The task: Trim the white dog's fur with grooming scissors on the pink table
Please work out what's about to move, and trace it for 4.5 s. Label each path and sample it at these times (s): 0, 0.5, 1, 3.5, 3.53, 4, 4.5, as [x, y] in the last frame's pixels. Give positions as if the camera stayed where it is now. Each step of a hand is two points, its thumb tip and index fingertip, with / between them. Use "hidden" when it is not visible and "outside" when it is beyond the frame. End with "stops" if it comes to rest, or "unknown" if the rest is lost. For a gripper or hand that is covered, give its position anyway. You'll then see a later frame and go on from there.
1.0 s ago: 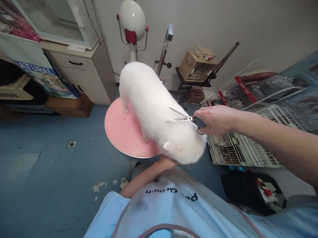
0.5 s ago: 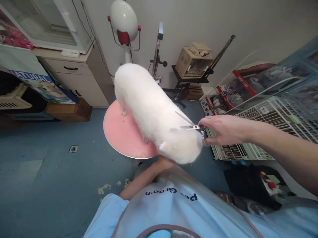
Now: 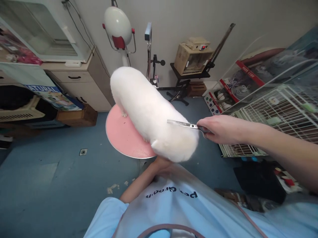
metal grooming scissors: [190, 126] [187, 119] [180, 110] [174, 121] [176, 122] [174, 124] [169, 119]
right hand: [205, 137]/[203, 134] [198, 129]/[195, 127] [192, 118]/[190, 117] [192, 125]/[191, 125] [192, 127]/[191, 126] [195, 122]/[191, 122] [183, 112]/[178, 113]

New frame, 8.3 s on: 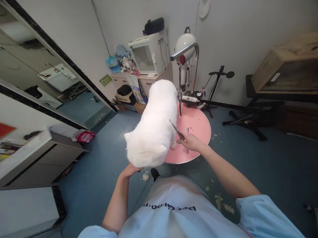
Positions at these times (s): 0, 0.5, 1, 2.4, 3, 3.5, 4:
metal grooming scissors: [178, 132] [176, 127] [174, 123] [167, 148] [162, 148] [165, 147] [158, 151]
right hand: [180, 140]/[178, 138] [182, 137]/[180, 135] [182, 132]/[182, 130] [163, 155]/[163, 145] [162, 151]/[162, 146] [162, 152]/[163, 142] [152, 156]/[158, 150]

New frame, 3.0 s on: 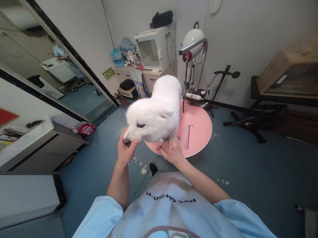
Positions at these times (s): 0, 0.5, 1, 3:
metal grooming scissors: [164, 143] [167, 142] [160, 145] [159, 138]
white fluffy dog: [159, 109] [160, 109] hidden [164, 114]
right hand: [164, 145]/[165, 140] [165, 146]/[166, 136] [154, 149]/[160, 145] [149, 141]/[154, 139]

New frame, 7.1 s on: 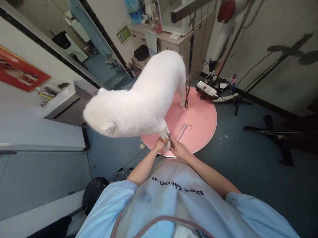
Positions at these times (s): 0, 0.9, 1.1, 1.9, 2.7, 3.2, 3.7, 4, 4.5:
metal grooming scissors: [170, 139] [169, 131] [167, 129] [168, 125] [168, 126] [169, 128] [168, 135] [168, 140] [169, 140]
white fluffy dog: [145, 99] [145, 94] [146, 94] [149, 92] [148, 92] [150, 93] [150, 92] [147, 93] [148, 94]
right hand: [170, 149]/[168, 144] [171, 138]/[169, 133] [170, 138]/[169, 132] [169, 135]/[168, 130] [173, 135]/[168, 130] [171, 136]/[167, 131] [169, 140]/[167, 136] [168, 146]/[167, 141] [169, 150]/[168, 143]

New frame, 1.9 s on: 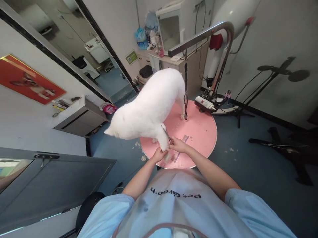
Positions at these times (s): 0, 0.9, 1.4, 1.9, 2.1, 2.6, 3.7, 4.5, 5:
metal grooming scissors: [168, 137] [169, 138] [170, 140] [169, 146] [169, 151] [170, 152] [172, 159] [169, 153] [165, 154]
white fluffy dog: [152, 106] [151, 106] [152, 106] [153, 106] [150, 107] [150, 108] [154, 102] [154, 100] [150, 99]
left hand: [168, 152]/[167, 151] [167, 155]/[166, 153] [168, 155]/[168, 153] [167, 155]/[167, 153] [167, 157]/[168, 154] [166, 153]/[166, 153] [167, 160]/[170, 156] [165, 154]/[167, 150] [163, 154]/[164, 150]
right hand: [170, 147]/[169, 142] [173, 147]/[169, 142] [172, 148]/[168, 142] [169, 152]/[167, 147] [169, 158]/[168, 153] [170, 162]/[169, 155] [169, 167]/[171, 162] [167, 162]/[167, 157] [163, 163]/[163, 156]

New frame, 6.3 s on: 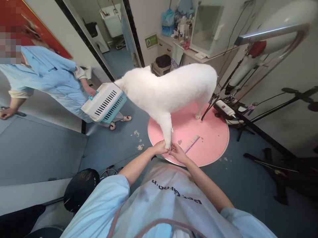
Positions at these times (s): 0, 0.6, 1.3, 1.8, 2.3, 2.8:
metal grooming scissors: [171, 145] [173, 139] [173, 137] [172, 139] [171, 132] [185, 142]
white fluffy dog: [171, 91] [170, 93] [170, 91] [170, 90] [166, 92] [162, 93]
left hand: [168, 151]/[171, 148] [169, 150]/[169, 143] stops
right hand: [168, 153]/[169, 147] [171, 150]/[172, 145] [172, 147]/[172, 142] [170, 147]/[169, 140] [172, 140]/[170, 135] [181, 150]/[184, 144]

